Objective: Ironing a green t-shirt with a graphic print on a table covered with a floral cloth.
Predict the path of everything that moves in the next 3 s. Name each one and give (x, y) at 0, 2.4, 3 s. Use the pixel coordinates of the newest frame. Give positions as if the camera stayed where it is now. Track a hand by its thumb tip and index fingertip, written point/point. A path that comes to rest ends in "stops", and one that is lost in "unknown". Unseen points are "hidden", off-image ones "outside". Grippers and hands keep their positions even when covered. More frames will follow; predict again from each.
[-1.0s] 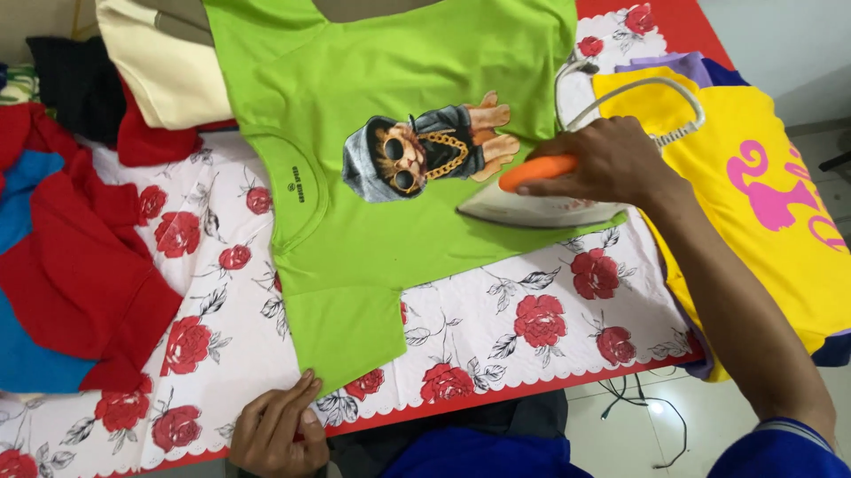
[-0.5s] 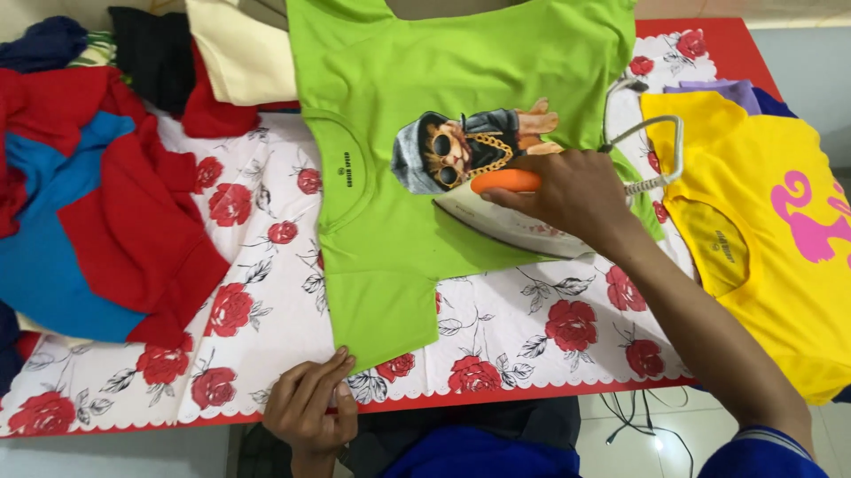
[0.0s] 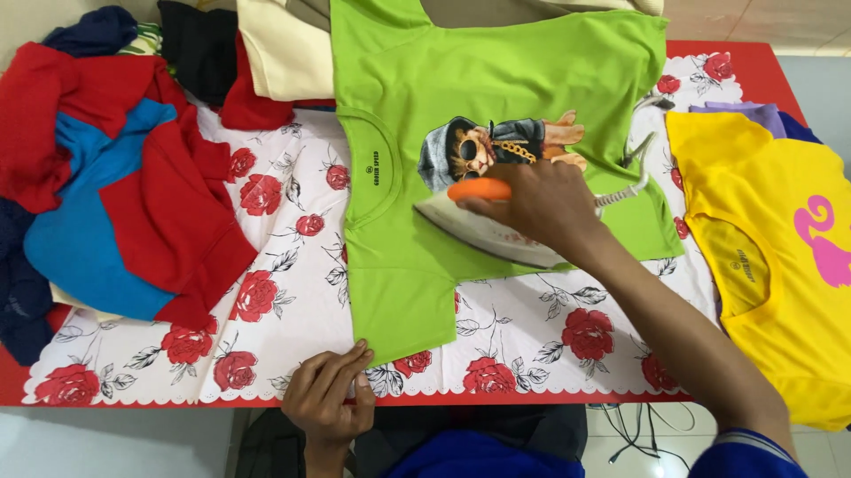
white iron with orange handle: (495, 223) (753, 10) (753, 10)
left hand: (362, 370)/(368, 351) (372, 354)/(349, 327) (425, 335)/(426, 332)
right hand: (460, 206)/(481, 183) (780, 73)/(790, 60) (645, 251)/(647, 205)

